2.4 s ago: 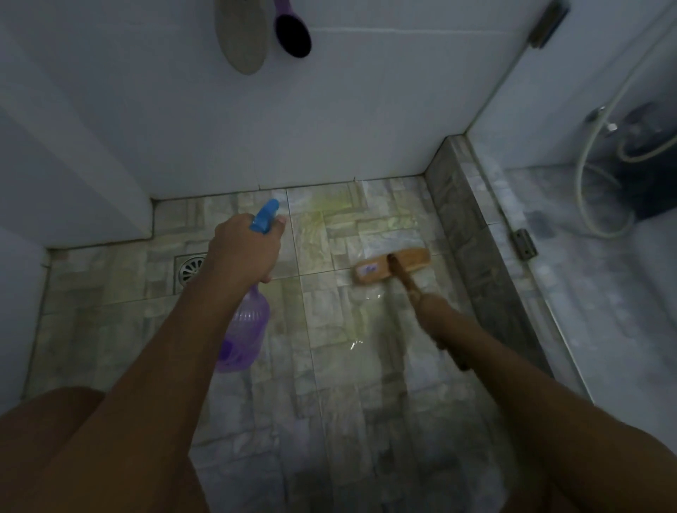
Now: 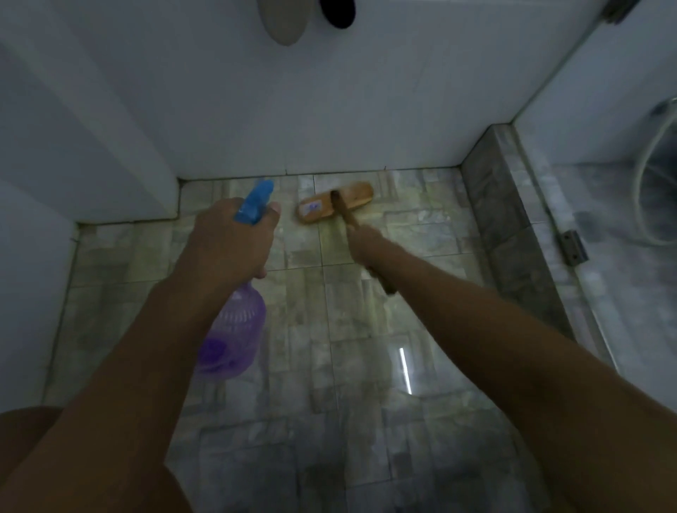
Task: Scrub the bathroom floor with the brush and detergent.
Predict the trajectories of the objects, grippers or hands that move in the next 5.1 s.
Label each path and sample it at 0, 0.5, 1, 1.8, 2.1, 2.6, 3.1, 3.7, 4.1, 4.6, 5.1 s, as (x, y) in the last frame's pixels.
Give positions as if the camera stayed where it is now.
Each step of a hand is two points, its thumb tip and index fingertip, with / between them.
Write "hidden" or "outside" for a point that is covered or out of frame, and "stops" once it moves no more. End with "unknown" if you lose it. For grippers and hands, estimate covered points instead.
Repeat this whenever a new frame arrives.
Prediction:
purple spray bottle with blue nozzle: (239, 312) (165, 321) (159, 325) (185, 325) (227, 318) (242, 316) (207, 314) (253, 315) (297, 299) (322, 302) (328, 305)
wooden scrub brush: (341, 207) (356, 194) (337, 252) (375, 275) (348, 333) (360, 231) (313, 211) (406, 219) (438, 255) (438, 268) (439, 270)
left hand: (277, 199)/(265, 233) (205, 200)/(190, 234) (203, 207)/(185, 241) (236, 209)/(219, 242) (280, 204)/(266, 236) (294, 202)/(278, 232) (259, 200)/(242, 228) (307, 222)/(287, 245) (354, 218)/(327, 237) (390, 174)/(349, 241) (382, 183)/(377, 233)
right hand: (352, 231)/(354, 239) (363, 225)/(366, 225) (364, 277)/(371, 290) (389, 304)/(393, 325) (388, 363)/(398, 374) (375, 254)/(378, 269) (339, 221)/(347, 238) (412, 237)/(415, 260) (447, 279)/(449, 307) (449, 293)/(451, 319) (449, 296)/(451, 321)

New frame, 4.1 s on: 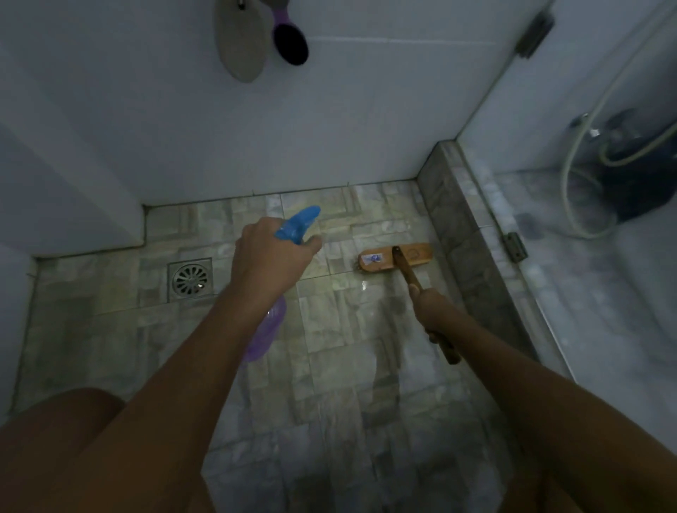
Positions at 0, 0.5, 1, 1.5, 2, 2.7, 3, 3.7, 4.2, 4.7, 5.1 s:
purple spray bottle with blue nozzle: (272, 315) (296, 316) (302, 318) (296, 308) (283, 304) (214, 307) (192, 309) (166, 333) (85, 456) outside outside
wooden scrub brush: (401, 262) (402, 274) (403, 276) (400, 295) (386, 216) (351, 212) (360, 278) (317, 292) (273, 331) (216, 408) (165, 369)
left hand: (320, 236)/(296, 255) (348, 197)/(317, 257) (342, 205)/(342, 248) (330, 186)/(331, 239) (317, 186)/(302, 242) (241, 174)/(241, 229) (213, 175)/(216, 228) (190, 184)/(192, 248) (109, 294)/(121, 355) outside outside
right hand: (411, 284)/(415, 310) (414, 296)/(418, 320) (414, 299)/(418, 322) (419, 320)/(425, 342) (388, 239)/(386, 255) (357, 237)/(357, 251) (382, 301)/(390, 324) (345, 307)/(351, 318) (306, 343)/(321, 352) (255, 410)/(279, 403) unknown

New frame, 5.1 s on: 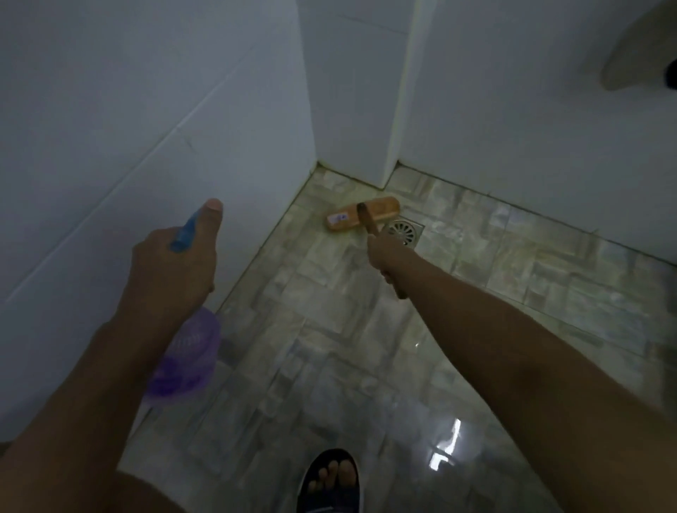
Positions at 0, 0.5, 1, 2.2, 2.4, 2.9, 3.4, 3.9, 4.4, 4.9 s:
purple spray bottle with blue nozzle: (194, 338) (159, 339) (124, 356) (275, 315) (342, 303) (481, 330) (487, 314) (499, 328) (533, 350) (518, 338)
wooden scrub brush: (367, 284) (349, 222) (312, 256) (413, 291) (491, 307) (628, 464) (628, 384) (665, 456) (664, 509) (614, 477)
left hand: (214, 198)/(212, 263) (158, 191)/(171, 263) (109, 198)/(130, 271) (333, 181)/(326, 244) (436, 200)/(414, 247) (620, 314)/(553, 332) (623, 294)/(543, 304) (647, 312)/(558, 320) outside/(600, 355) (670, 328)/(580, 335)

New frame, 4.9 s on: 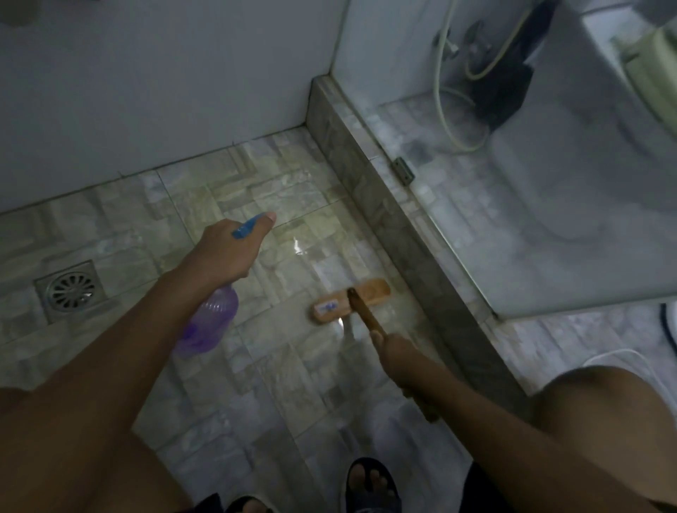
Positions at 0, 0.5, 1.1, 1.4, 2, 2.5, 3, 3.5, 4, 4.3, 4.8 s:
purple spray bottle with blue nozzle: (214, 309) (240, 303) (168, 328) (168, 309) (116, 343) (106, 352) (176, 313) (191, 311) (190, 302) (200, 299) (201, 301)
wooden scrub brush: (357, 304) (354, 285) (314, 206) (292, 276) (211, 289) (224, 190) (310, 252) (314, 260) (314, 254) (312, 209) (311, 232)
left hand: (275, 210)/(254, 255) (306, 212)/(281, 254) (206, 196)/(205, 237) (196, 177)/(190, 242) (135, 201)/(138, 263) (121, 207)/(130, 268) (201, 187)/(205, 245) (221, 186)/(211, 243) (235, 202)/(203, 241) (223, 217)/(213, 234) (223, 219)/(214, 236)
right hand: (372, 332)/(376, 357) (367, 308)/(371, 329) (320, 223)/(325, 244) (320, 298)/(334, 317) (245, 305)/(262, 318) (241, 212)/(246, 222) (326, 266)/(338, 285) (323, 285)/(325, 306) (328, 285)/(330, 305) (329, 256)/(325, 277) (328, 268)/(322, 294)

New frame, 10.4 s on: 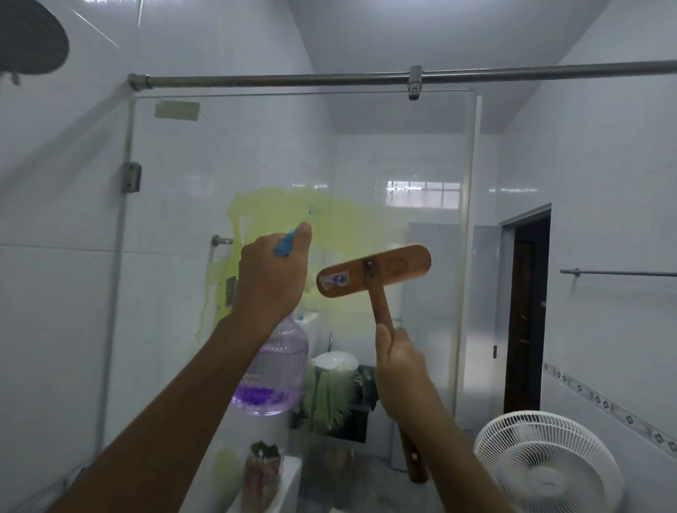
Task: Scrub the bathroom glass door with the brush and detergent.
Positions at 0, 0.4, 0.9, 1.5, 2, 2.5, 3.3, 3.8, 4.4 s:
purple spray bottle with blue nozzle: (275, 354) (271, 334) (257, 326) (238, 330) (221, 341) (214, 313) (192, 306) (164, 328) (155, 340)
wooden scrub brush: (376, 286) (382, 183) (356, 198) (318, 257) (355, 191) (359, 168) (344, 178) (301, 188) (237, 241)
left hand: (306, 220)/(293, 264) (297, 211)/(286, 259) (291, 201)/(282, 248) (268, 198)/(262, 244) (257, 209)/(248, 255) (245, 197)/(240, 242) (228, 180)/(226, 224) (209, 194)/(198, 240) (200, 198)/(189, 245)
right hand: (377, 323)/(371, 339) (385, 209)/(382, 232) (360, 225)/(358, 249) (334, 293)/(338, 311) (364, 222)/(367, 245) (368, 196)/(372, 219) (349, 208)/(352, 231) (310, 218)/(316, 238) (267, 265)/(270, 270)

